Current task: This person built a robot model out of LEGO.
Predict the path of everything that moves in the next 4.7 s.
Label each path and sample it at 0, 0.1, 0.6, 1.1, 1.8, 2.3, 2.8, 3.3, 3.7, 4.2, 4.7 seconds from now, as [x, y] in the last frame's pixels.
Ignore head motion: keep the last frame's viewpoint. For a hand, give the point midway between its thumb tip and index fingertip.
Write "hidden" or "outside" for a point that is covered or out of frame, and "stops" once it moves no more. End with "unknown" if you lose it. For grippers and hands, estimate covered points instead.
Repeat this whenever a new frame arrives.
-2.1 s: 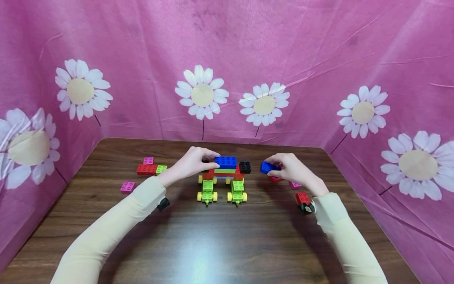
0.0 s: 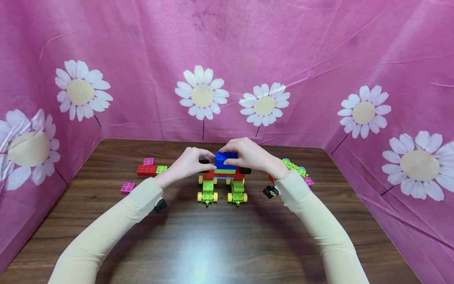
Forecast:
right hand: [226, 159] [225, 159] [226, 160] [235, 160] stops

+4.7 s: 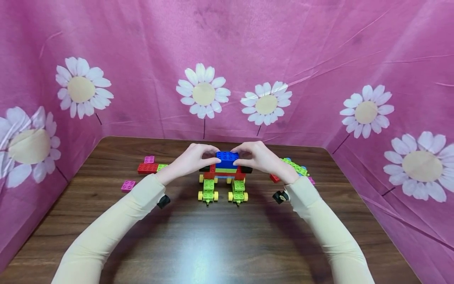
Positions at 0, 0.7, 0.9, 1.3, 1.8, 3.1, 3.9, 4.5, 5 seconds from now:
red rectangular LEGO brick: [148, 168] [148, 168] [148, 168] [148, 168] [148, 168] [148, 169] [153, 156] [197, 145] [214, 149]
left hand: [224, 158] [225, 158] [225, 158] [223, 156] [184, 146] [146, 171] [153, 157] [197, 145] [214, 149]

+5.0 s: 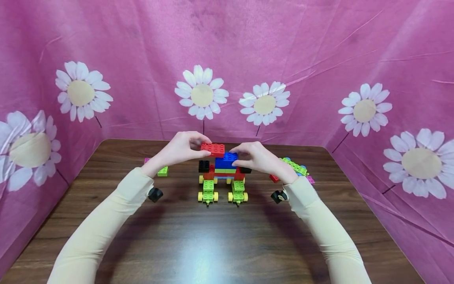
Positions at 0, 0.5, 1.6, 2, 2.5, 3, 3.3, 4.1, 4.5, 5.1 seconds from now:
left hand: [213, 150] [217, 152] [220, 154] [220, 155] [227, 154] stops
right hand: [235, 160] [235, 160] [235, 160] [235, 161] [234, 161] [234, 161] [235, 161] [272, 154] [283, 169] [281, 182]

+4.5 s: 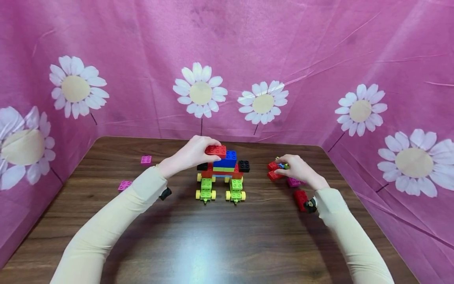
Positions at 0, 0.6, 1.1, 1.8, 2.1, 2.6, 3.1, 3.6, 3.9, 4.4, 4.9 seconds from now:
red rectangular LEGO brick: [276, 174] [273, 176] [270, 170] [250, 147] [243, 148] [238, 150] stops
right hand: [281, 168] [278, 180] [274, 173] [251, 150] [241, 151] [234, 154] stops

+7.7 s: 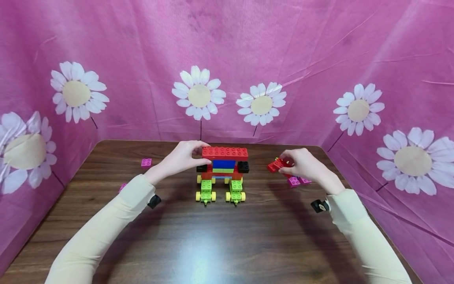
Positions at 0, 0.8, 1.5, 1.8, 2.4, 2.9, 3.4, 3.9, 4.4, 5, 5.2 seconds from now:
red rectangular LEGO brick: [280, 164] [249, 140] [228, 144] [225, 147] stops
left hand: [215, 157] [210, 155] [210, 155] [210, 155] [210, 155] [212, 153] [215, 154] [214, 154] [218, 149] [224, 147] [224, 147]
right hand: [286, 167] [250, 142] [228, 147] [224, 149] [224, 149] [223, 149] [224, 150] [224, 150] [235, 149] stops

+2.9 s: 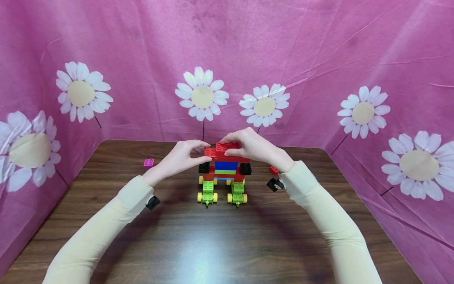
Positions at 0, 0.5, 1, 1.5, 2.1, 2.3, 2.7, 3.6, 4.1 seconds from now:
left hand: [215, 154] [217, 155] [217, 155] [221, 150] [226, 148] stops
right hand: [226, 151] [227, 151] [226, 152] [238, 150] [238, 152] [238, 151] [237, 152] [237, 151] [232, 150]

